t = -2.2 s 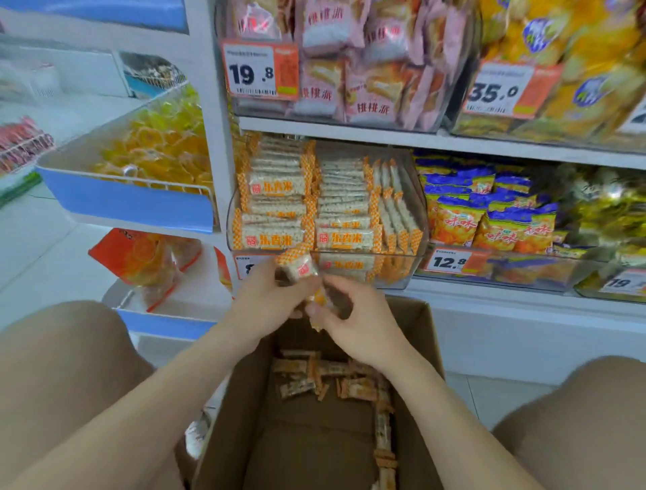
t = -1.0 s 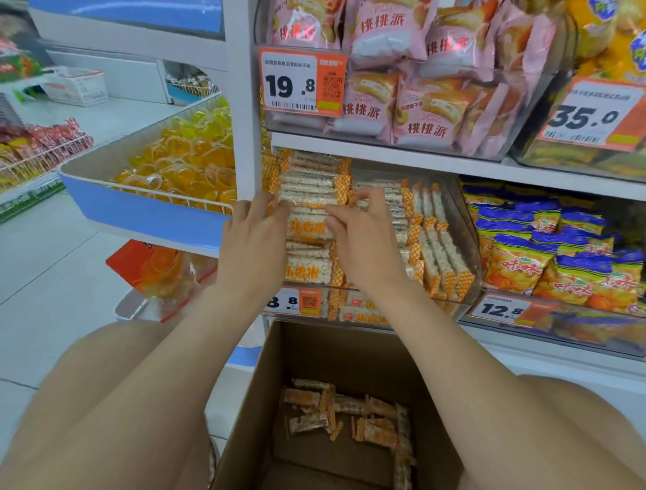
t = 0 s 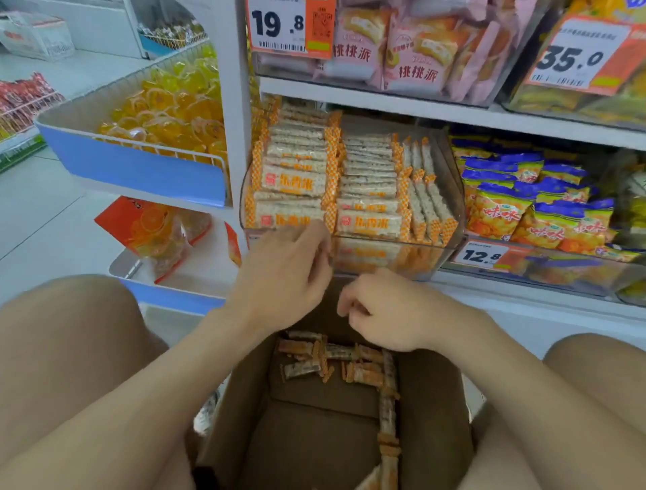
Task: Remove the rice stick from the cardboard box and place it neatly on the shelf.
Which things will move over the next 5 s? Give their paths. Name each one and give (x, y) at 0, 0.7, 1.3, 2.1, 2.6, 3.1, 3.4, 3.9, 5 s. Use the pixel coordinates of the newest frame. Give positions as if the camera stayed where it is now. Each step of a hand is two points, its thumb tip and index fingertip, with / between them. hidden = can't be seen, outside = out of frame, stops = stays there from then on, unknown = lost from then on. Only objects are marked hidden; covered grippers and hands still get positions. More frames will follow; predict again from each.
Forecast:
rice stick in orange-checked wrapper: hidden hidden (318, 430) (299, 397) (316, 365) (343, 327) (331, 289) (367, 227) (281, 187)
rice stick in orange-checked wrapper: hidden hidden (311, 466) (318, 436) (359, 359) (377, 316) (376, 292) (341, 240) (281, 194)
left hand: (323, 256)/(322, 253) outside (304, 426)/(310, 414) (285, 410)/(292, 390) (320, 366)/(322, 356) (335, 331)/(338, 307) (322, 287)/(309, 280) (346, 270)/(361, 243) (254, 213)/(252, 156)
right hand: (352, 305)/(339, 314) (398, 390)/(395, 396) (365, 455)/(360, 446) (328, 451)/(328, 428) (355, 360)/(363, 353) (382, 318)/(384, 314) (384, 303)/(387, 298) (349, 258)/(356, 231) (312, 200)/(292, 162)

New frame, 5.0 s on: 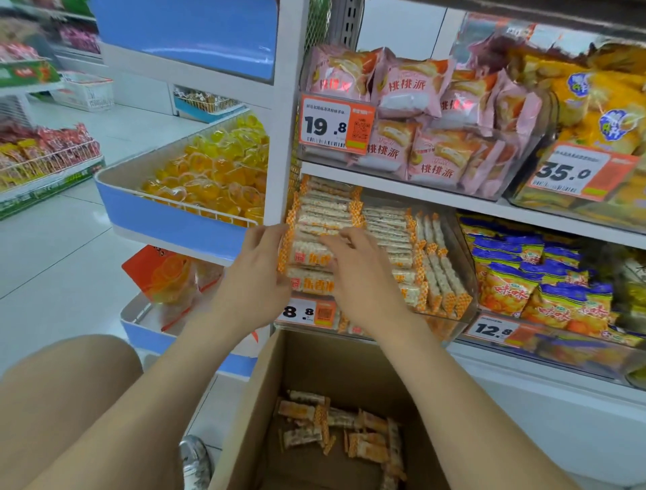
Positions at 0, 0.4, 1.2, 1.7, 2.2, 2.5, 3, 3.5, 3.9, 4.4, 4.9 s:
rice stick in orange-checked wrapper: outside outside outside outside outside outside (338, 437) (369, 372) (396, 280) (391, 202) (381, 202)
rice stick in orange-checked wrapper: outside outside outside (389, 488) outside (355, 468) (373, 430) (369, 374) (389, 284) (389, 206) (380, 208)
left hand: (285, 275)/(289, 224) (288, 266)/(301, 226) (355, 417)/(350, 419) outside outside outside (333, 438)/(348, 423) (369, 381)/(379, 359) (396, 289)/(397, 258) (389, 256)/(365, 219) (379, 263)/(361, 230)
right hand: (339, 265)/(323, 231) (329, 276)/(314, 228) (353, 441)/(348, 441) outside outside (359, 472)/(364, 445) (377, 431)/(400, 401) (374, 382)/(374, 362) (409, 298)/(398, 269) (411, 234)/(415, 207) (401, 226)/(392, 195)

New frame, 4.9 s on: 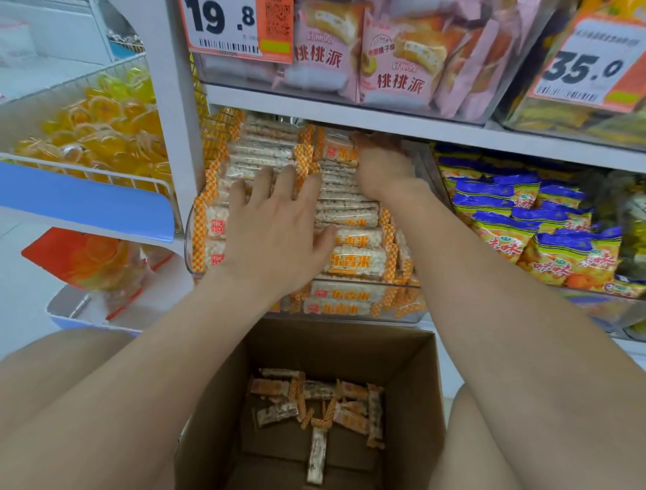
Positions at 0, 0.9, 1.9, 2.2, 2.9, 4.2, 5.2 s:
rice stick in orange-checked wrapper: (318, 454) (318, 454) (319, 448) (311, 441) (311, 424) (374, 162) (350, 157)
rice stick in orange-checked wrapper: (350, 419) (350, 419) (349, 417) (346, 428) (327, 422) (369, 175) (348, 164)
left hand: (332, 224)/(308, 181) (331, 257)/(325, 248) outside/(330, 458) outside/(319, 453) (304, 421)/(319, 413) (308, 205)/(307, 177) (316, 211)/(305, 179)
right hand: (366, 174)/(355, 134) (377, 217)/(376, 201) (353, 457)/(352, 438) (358, 467)/(340, 434) (327, 418)/(340, 403) (397, 203)/(400, 160) (376, 185)/(394, 159)

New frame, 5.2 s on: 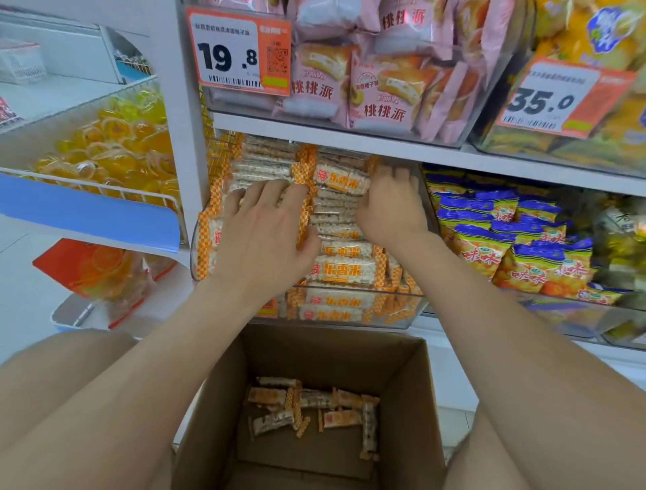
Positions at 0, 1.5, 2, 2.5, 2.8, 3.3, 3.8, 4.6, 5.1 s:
rice stick in orange-checked wrapper: (273, 421) (283, 448) (300, 434) (339, 422) (334, 399) (333, 365) (357, 215) (339, 181) (333, 183)
rice stick in orange-checked wrapper: (341, 418) (326, 437) (330, 411) (356, 393) (360, 375) (342, 349) (351, 222) (337, 191) (333, 192)
rice stick in orange-checked wrapper: hidden hidden hidden hidden hidden hidden hidden (257, 426) (253, 455)
left hand: (311, 224)/(301, 195) (261, 459)/(270, 430) (288, 445)/(293, 432) (327, 430)/(333, 398) (324, 391)/(326, 364) (345, 368)/(346, 288) (316, 219)/(318, 195) (263, 253)/(292, 210) (272, 266)/(300, 228)
right hand: (367, 200)/(384, 176) (347, 454)/(337, 419) (333, 420)/(335, 410) (363, 396)/(357, 399) (361, 381)/(352, 368) (350, 346)/(347, 344) (367, 237)/(365, 199) (363, 209)/(348, 160) (352, 222)/(367, 166)

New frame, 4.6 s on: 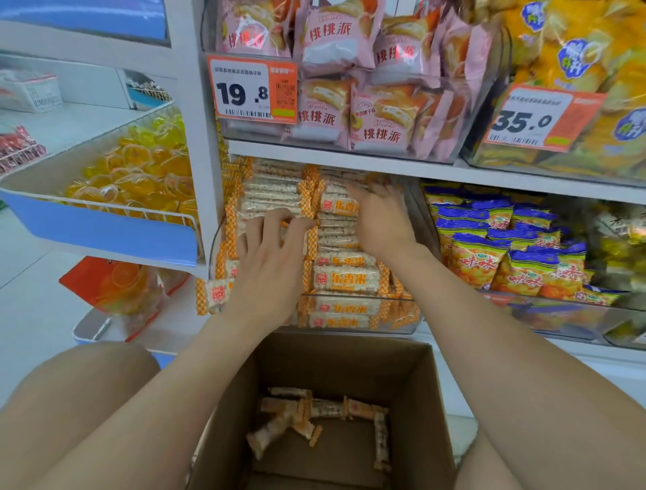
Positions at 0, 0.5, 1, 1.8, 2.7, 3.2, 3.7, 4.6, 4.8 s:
rice stick in orange-checked wrapper: (271, 432) (268, 461) (268, 461) (268, 461) (268, 461) (268, 461) (289, 449) (295, 459) (312, 454)
rice stick in orange-checked wrapper: (382, 439) (382, 439) (382, 439) (382, 439) (382, 439) (382, 439) (382, 439) (342, 446) (344, 443)
rice stick in orange-checked wrapper: (363, 409) (363, 409) (363, 409) (363, 409) (363, 409) (363, 409) (363, 409) (343, 412) (344, 417)
left hand: (274, 265)/(300, 225) (284, 277)/(308, 241) (271, 274)/(244, 256) (229, 285)/(249, 266) (259, 286)/(262, 236) (283, 328)/(274, 318) (286, 452)/(288, 438) (286, 468)/(294, 453) (311, 466)/(312, 450)
right hand: (366, 221)/(350, 177) (356, 234)/(368, 182) (294, 266)/(291, 257) (298, 254)/(296, 236) (290, 247)/(288, 219) (309, 343)/(306, 353) (344, 465)/(347, 458) (343, 458)/(346, 441) (344, 445)/(347, 424)

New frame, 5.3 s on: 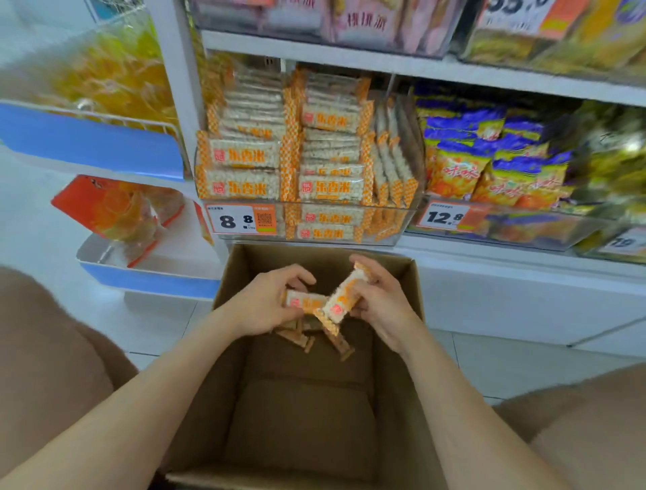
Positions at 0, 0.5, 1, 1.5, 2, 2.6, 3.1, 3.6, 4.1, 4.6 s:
rice stick in orange-checked wrapper: (306, 302) (326, 247) (360, 106) (328, 116) (333, 119) stops
rice stick in orange-checked wrapper: (344, 296) (328, 251) (354, 115) (326, 125) (332, 129) stops
rice stick in orange-checked wrapper: (339, 343) (339, 343) (339, 343) (339, 343) (339, 343) (339, 343) (334, 332) (334, 360) (315, 316) (322, 266)
rice stick in orange-checked wrapper: (279, 318) (279, 318) (279, 318) (279, 318) (279, 318) (282, 319) (284, 319) (293, 340) (296, 316) (310, 260)
left hand: (302, 312)/(313, 287) (315, 273)/(318, 232) (293, 174)/(298, 155) (297, 186)/(289, 150) (298, 191)/(300, 178) (290, 322)/(294, 315) (274, 344)/(283, 314) (292, 351)/(292, 336) (301, 339)/(303, 319) (324, 273)/(322, 250)
right hand: (349, 291)/(348, 261) (339, 254)/(349, 237) (366, 128)/(369, 103) (352, 132)/(336, 107) (347, 149)/(337, 137) (347, 344)/(345, 340) (334, 369)/(332, 347) (341, 379)/(342, 353) (319, 332)/(313, 310) (324, 287)/(326, 264)

